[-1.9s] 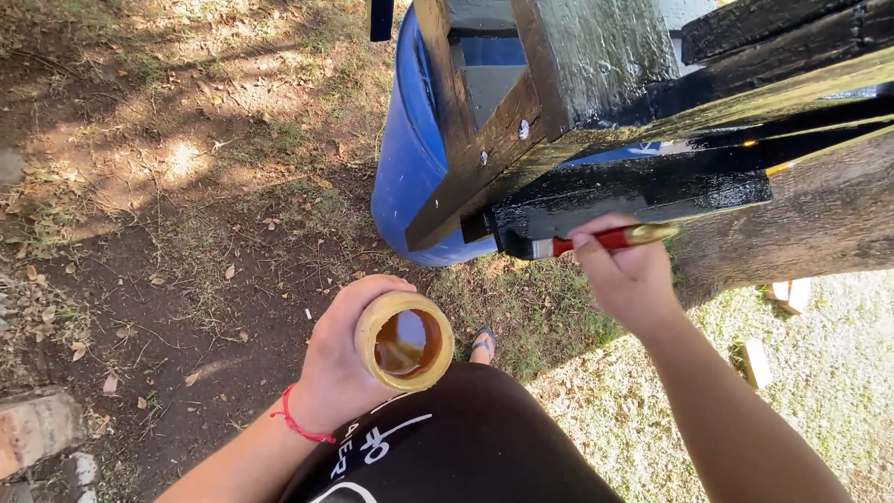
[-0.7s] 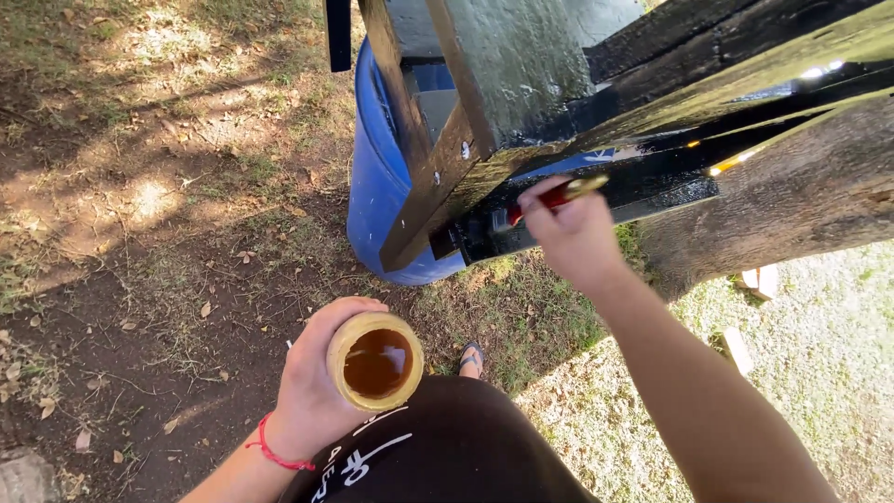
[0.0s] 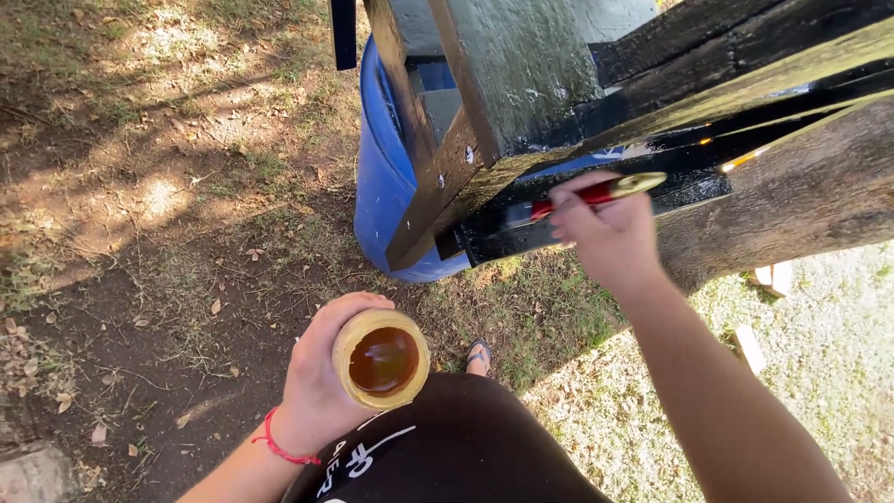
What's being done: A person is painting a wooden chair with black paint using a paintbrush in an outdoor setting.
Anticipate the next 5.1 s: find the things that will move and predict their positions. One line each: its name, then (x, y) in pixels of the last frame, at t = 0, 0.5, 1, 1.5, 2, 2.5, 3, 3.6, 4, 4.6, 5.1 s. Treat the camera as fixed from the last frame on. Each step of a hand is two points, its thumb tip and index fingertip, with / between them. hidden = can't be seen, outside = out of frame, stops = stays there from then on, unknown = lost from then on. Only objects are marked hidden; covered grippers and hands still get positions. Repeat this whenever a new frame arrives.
red-handled paintbrush: (573, 200) (547, 196) (634, 192) (598, 190) (673, 178) (574, 188) (652, 146) (596, 205) (596, 206) (580, 207) (518, 230)
open jar of amber liquid: (380, 358) (381, 357) (380, 365) (388, 368) (382, 371) (381, 371) (368, 377) (368, 373) (370, 373) (369, 375) (383, 371)
left hand: (418, 379)/(380, 307) (420, 383)/(380, 306) (418, 389)/(380, 310) (425, 394)/(391, 313) (420, 398)/(385, 314) (421, 393)/(385, 314) (405, 394)/(369, 320) (406, 393)/(368, 316) (408, 392)/(371, 315) (408, 393)/(370, 315) (420, 394)/(384, 314)
right hand: (556, 207)/(549, 205) (533, 201)/(527, 200) (637, 194)/(638, 214) (597, 193)/(586, 196) (672, 180)/(669, 184) (570, 187)/(558, 193) (641, 151)/(652, 182) (586, 221)/(578, 211) (594, 217)/(577, 206) (570, 220)/(555, 210) (505, 235)/(489, 227)

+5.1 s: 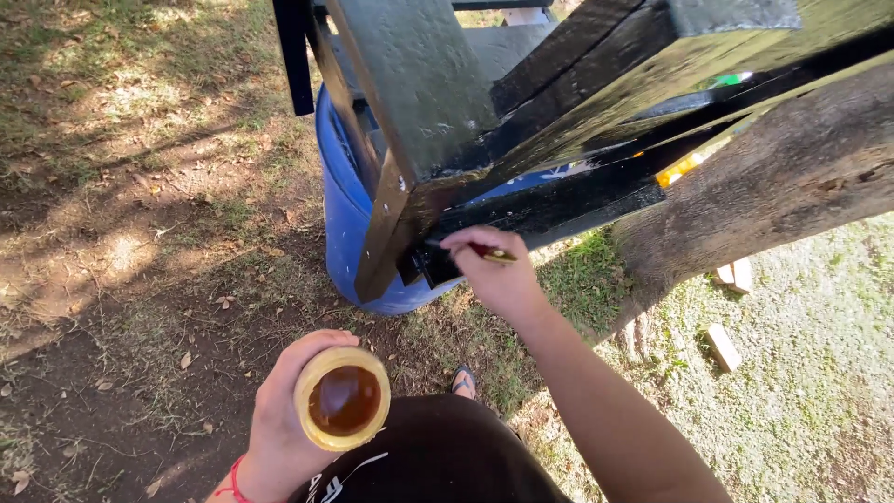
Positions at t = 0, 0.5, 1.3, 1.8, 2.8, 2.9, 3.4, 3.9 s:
red-handled paintbrush: (468, 250) (608, 196) (645, 183) (676, 213) (674, 209) (664, 204) (647, 203) (710, 177)
open jar of amber liquid: (342, 397) (344, 390) (425, 365) (431, 365) (428, 378) (435, 377) (424, 360) (462, 351)
left hand: (381, 416)/(340, 340) (384, 409)/(348, 335) (458, 382)/(425, 316) (472, 386)/(439, 314) (468, 400)/(436, 327) (471, 396)/(439, 326) (449, 388)/(429, 325) (496, 388)/(471, 313)
right hand: (457, 255)/(441, 250) (604, 206)/(592, 196) (642, 196)/(631, 188) (669, 206)/(660, 220) (666, 209)/(662, 204) (661, 210)/(660, 200) (643, 202)/(643, 206) (716, 174)/(710, 182)

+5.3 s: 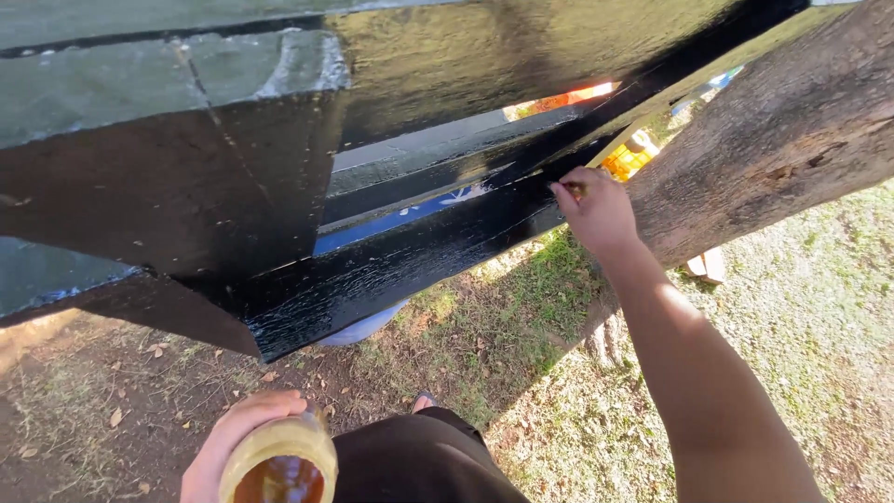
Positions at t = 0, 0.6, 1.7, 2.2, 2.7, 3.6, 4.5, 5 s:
red-handled paintbrush: (573, 189) (423, 280) (482, 303) (424, 343) (432, 344) (366, 393) (356, 380) (373, 372)
open jar of amber liquid: (281, 464) (254, 502) outside outside outside outside outside outside
left hand: (305, 490)/(293, 406) outside/(265, 425) outside outside/(147, 484) outside/(150, 477) outside/(161, 478) outside outside
right hand: (556, 187)/(565, 198) (416, 275)/(422, 282) (468, 307)/(470, 302) (414, 348)/(410, 345) (425, 347)/(421, 350) (364, 391)/(357, 397) (339, 388)/(335, 383) (358, 376)/(349, 377)

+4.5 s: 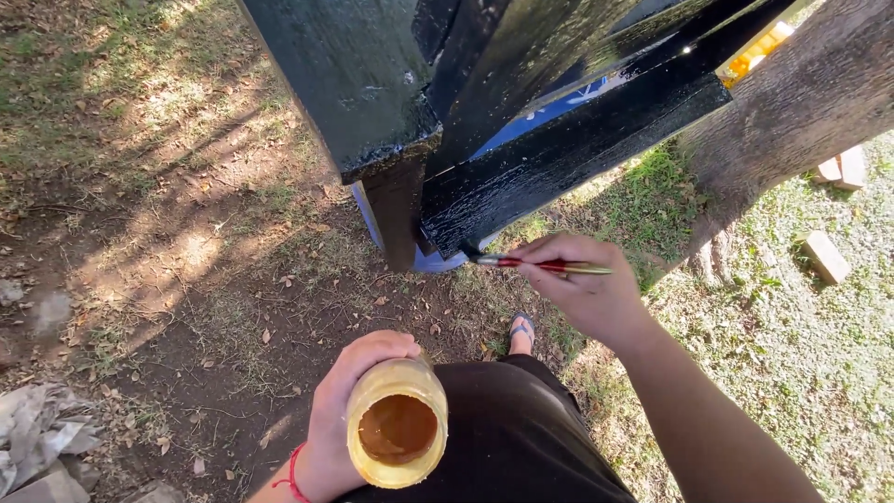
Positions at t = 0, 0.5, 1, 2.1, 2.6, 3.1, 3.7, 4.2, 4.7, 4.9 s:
red-handled paintbrush: (538, 264) (558, 254) (506, 255) (554, 191) (564, 187) (538, 190) (597, 152) (586, 158) (558, 179) (614, 153)
open jar of amber liquid: (397, 419) (380, 430) (380, 435) (387, 429) (390, 424) (390, 423) (378, 434) stops
left hand: (429, 423)/(403, 355) (415, 442)/(385, 362) (411, 435)/(384, 366) (414, 442)/(394, 360) (416, 437)/(397, 355) (414, 428)/(401, 353) (399, 444)/(387, 364) (414, 432)/(393, 358) (409, 436)/(395, 358) (408, 442)/(392, 359)
right hand: (521, 273)/(519, 267) (542, 260)/(535, 259) (500, 262)/(498, 262) (549, 197)/(553, 200) (558, 200)/(557, 199) (526, 202)/(530, 189) (589, 167)/(580, 164) (581, 170)/(578, 175) (560, 187)/(558, 185) (619, 158)/(613, 161)

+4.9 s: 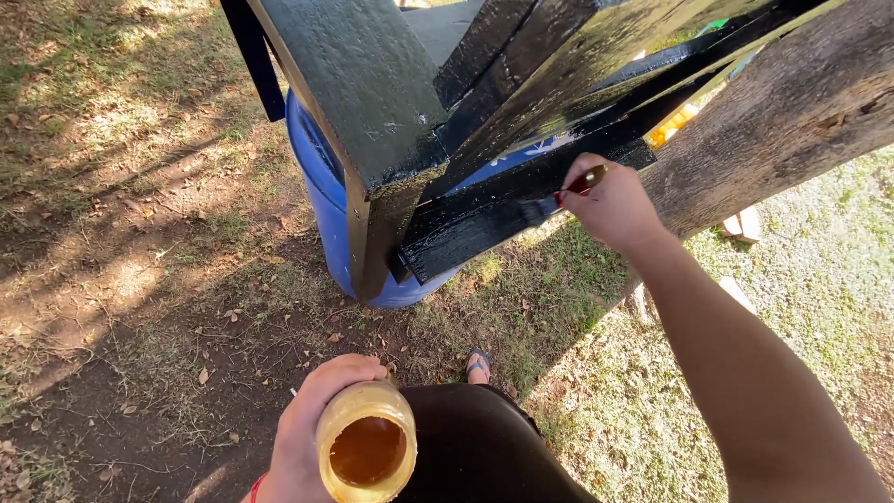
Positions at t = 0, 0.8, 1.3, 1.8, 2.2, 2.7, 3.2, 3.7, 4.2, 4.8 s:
red-handled paintbrush: (566, 194) (562, 191) (659, 142) (684, 117) (610, 138) (584, 137) (540, 164) (494, 202) (520, 253) (504, 285)
open jar of amber liquid: (366, 440) (346, 427) (406, 391) (448, 369) (451, 386) (407, 412) (409, 423) (376, 456) stops
left hand: (390, 451)/(374, 371) (369, 433)/(357, 376) (421, 401)/(402, 348) (457, 377)/(439, 330) (482, 396)/(443, 344) (426, 420)/(403, 363) (425, 428)/(401, 365) (400, 445)/(370, 386) (396, 453)/(370, 387) (403, 456)/(375, 384)
right hand: (570, 198)/(566, 201) (556, 199)/(558, 197) (664, 144)/(664, 146) (681, 124)/(678, 126) (600, 141)/(604, 142) (575, 147)/(576, 144) (530, 173)/(536, 166) (486, 202)/(495, 195) (517, 263)/(521, 259) (501, 300)/(491, 299)

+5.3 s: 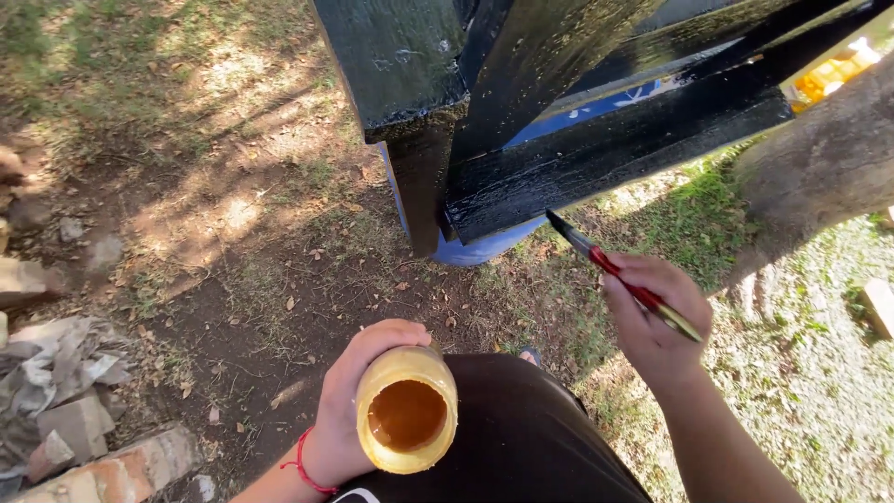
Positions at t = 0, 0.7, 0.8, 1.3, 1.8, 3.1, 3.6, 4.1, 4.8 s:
red-handled paintbrush: (619, 275) (843, 359) (876, 371) outside (893, 334) (506, 322) (504, 326) (508, 321) (458, 341)
open jar of amber liquid: (405, 408) (654, 353) (690, 344) (745, 372) (705, 377) (298, 311) (280, 302) (262, 297) (246, 288)
left hand: (441, 415)/(417, 342) (693, 377)/(650, 304) (729, 376)/(678, 295) (782, 401)/(724, 322) (739, 405)/(686, 324) (338, 345)/(344, 278) (317, 339)/(332, 270) (302, 332)/(312, 262) (295, 323)/(298, 252)

